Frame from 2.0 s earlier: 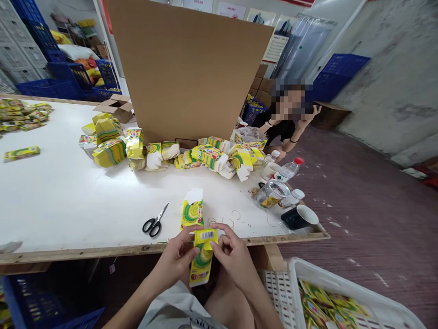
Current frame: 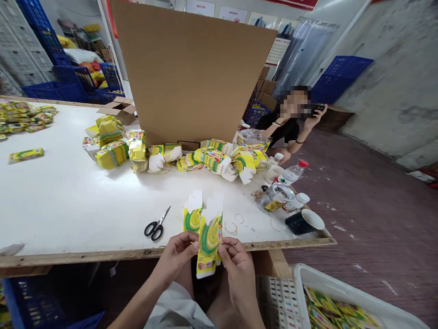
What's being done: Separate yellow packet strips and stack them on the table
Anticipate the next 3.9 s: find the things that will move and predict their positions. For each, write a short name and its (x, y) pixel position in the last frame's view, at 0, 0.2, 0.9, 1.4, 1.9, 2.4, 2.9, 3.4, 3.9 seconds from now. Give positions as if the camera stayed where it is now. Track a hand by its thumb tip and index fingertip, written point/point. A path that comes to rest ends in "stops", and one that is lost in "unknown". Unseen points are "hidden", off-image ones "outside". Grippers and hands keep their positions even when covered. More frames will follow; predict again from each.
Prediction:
yellow printed carton: (209, 239) (204, 250) (206, 252) (212, 276) (210, 267) (216, 279) (247, 276) hidden hidden
left hand: (201, 244)/(203, 247) (199, 245)/(207, 240) (202, 248)/(197, 223) (208, 267)/(208, 235) (208, 259)/(212, 234) (214, 267)/(217, 243) (206, 248)/(208, 229) (186, 226)/(183, 213) (190, 225)/(187, 222)
right hand: (217, 244)/(218, 242) (213, 251)/(212, 247) (214, 251)/(220, 231) (223, 246)/(223, 245) (213, 249)/(214, 234) (222, 249)/(218, 242) (260, 260)/(257, 252) (284, 263)/(283, 260) (240, 254)/(239, 248)

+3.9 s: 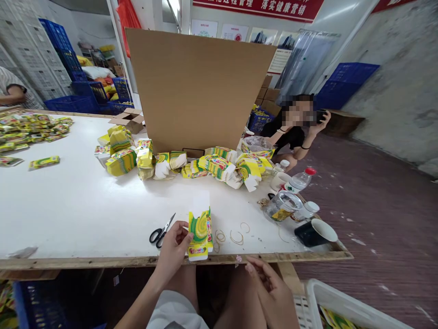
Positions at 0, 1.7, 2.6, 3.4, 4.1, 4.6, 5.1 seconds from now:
yellow printed carton: (198, 229) (208, 263) (208, 255) (210, 269) (226, 287) hidden hidden
yellow printed carton: hidden (196, 228) (196, 228) (196, 228) (196, 228) (193, 228) (208, 258)
left hand: (195, 232)/(192, 230) (209, 254)/(212, 246) (203, 253)/(194, 231) (209, 263)/(211, 240) (220, 272)/(222, 246) (193, 234)/(190, 228) (201, 256)/(213, 247)
right hand: (246, 265)/(245, 259) (288, 226)/(302, 212) (216, 253)/(218, 235) (229, 245)/(219, 241) (242, 260)/(236, 250) (256, 263)/(256, 257) (218, 261)/(219, 258)

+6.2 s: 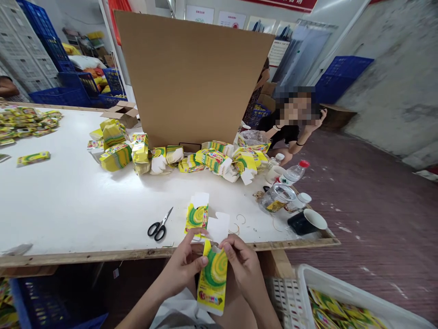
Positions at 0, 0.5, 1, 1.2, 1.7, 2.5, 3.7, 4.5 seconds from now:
yellow printed carton: (214, 272) (211, 263) (221, 273) (306, 276) hidden hidden hidden hidden
yellow printed carton: (196, 216) (196, 216) (196, 216) (196, 216) (198, 220) (222, 231) (216, 243) (218, 260)
left hand: (210, 258)/(209, 234) (209, 253)/(213, 232) (218, 259)/(222, 237) (200, 231)/(196, 215) (191, 227)/(185, 216) (207, 244)/(206, 231) (205, 242)/(198, 222) (209, 251)/(211, 234)
right hand: (222, 243)/(220, 251) (217, 247)/(215, 232) (229, 247)/(224, 238) (293, 265)/(291, 253) (234, 249)/(233, 243) (222, 240)/(222, 233) (218, 247)/(219, 235) (232, 237)/(226, 227)

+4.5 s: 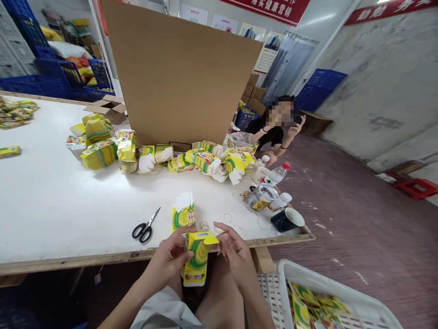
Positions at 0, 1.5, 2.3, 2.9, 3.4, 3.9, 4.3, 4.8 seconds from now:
yellow printed carton: (183, 216) (181, 220) (192, 251) (196, 251) (198, 266) (198, 257) (203, 266) hidden
left hand: (194, 250)/(197, 233) (180, 222)/(174, 213) (190, 246)/(199, 237) (192, 249)/(188, 224) (196, 261)/(198, 230) (197, 254)/(200, 229) (204, 261)/(208, 235) (180, 225)/(174, 211)
right hand: (217, 235)/(212, 226) (264, 272)/(267, 266) (201, 253)/(202, 246) (202, 249)/(209, 229) (212, 238)/(210, 230) (205, 243)/(204, 231) (210, 241)/(206, 235) unknown

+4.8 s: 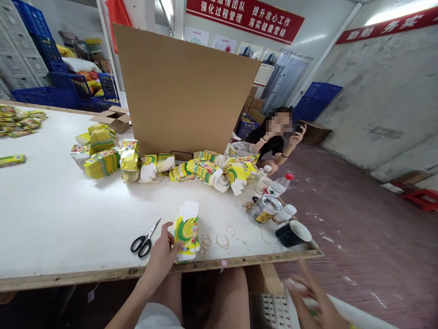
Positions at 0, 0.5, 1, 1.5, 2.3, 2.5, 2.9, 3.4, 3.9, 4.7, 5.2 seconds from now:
yellow printed carton: (185, 230) (204, 240) (200, 263) (202, 265) (204, 288) (203, 288) (221, 300) hidden hidden hidden hidden
yellow printed carton: hidden (186, 229) (186, 229) (186, 229) (186, 229) (186, 229) (186, 229) (183, 228) (196, 243) (196, 262) (198, 286)
left hand: (181, 238)/(175, 223) (198, 253)/(196, 248) (198, 254)/(204, 245) (200, 263)/(193, 235) (203, 279)/(207, 250) (201, 279)/(204, 249) (220, 288)/(222, 261) (176, 239)/(174, 229) (185, 245)/(180, 255) (193, 255)/(200, 249) (196, 281)/(197, 257)

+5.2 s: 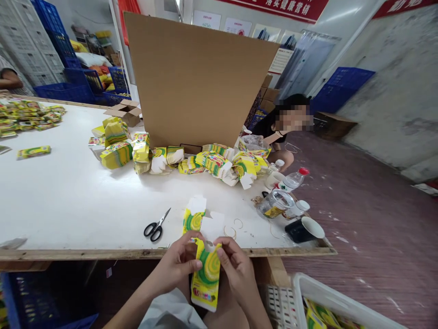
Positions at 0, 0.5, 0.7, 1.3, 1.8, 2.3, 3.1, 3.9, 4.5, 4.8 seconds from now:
yellow printed carton: (207, 269) (207, 262) (206, 264) (219, 272) hidden hidden hidden hidden hidden hidden
yellow printed carton: (193, 218) (193, 218) (193, 218) (193, 218) (189, 224) (206, 262) (211, 256) (209, 270) (225, 280) hidden
left hand: (205, 265)/(206, 244) (205, 256)/(209, 234) (205, 259)/(210, 235) (218, 264)/(221, 244) (185, 229)/(185, 223) (202, 251)/(214, 245) (208, 256)/(202, 228) (210, 265)/(213, 239) (219, 268)/(222, 245) (186, 226)/(183, 214)
right hand: (218, 247)/(214, 246) (218, 247)/(215, 235) (211, 250)/(211, 237) (229, 252)/(225, 246) (268, 266)/(268, 262) (217, 257)/(217, 253) (218, 254)/(225, 240) (214, 254)/(213, 239) (238, 258)/(233, 253) unknown

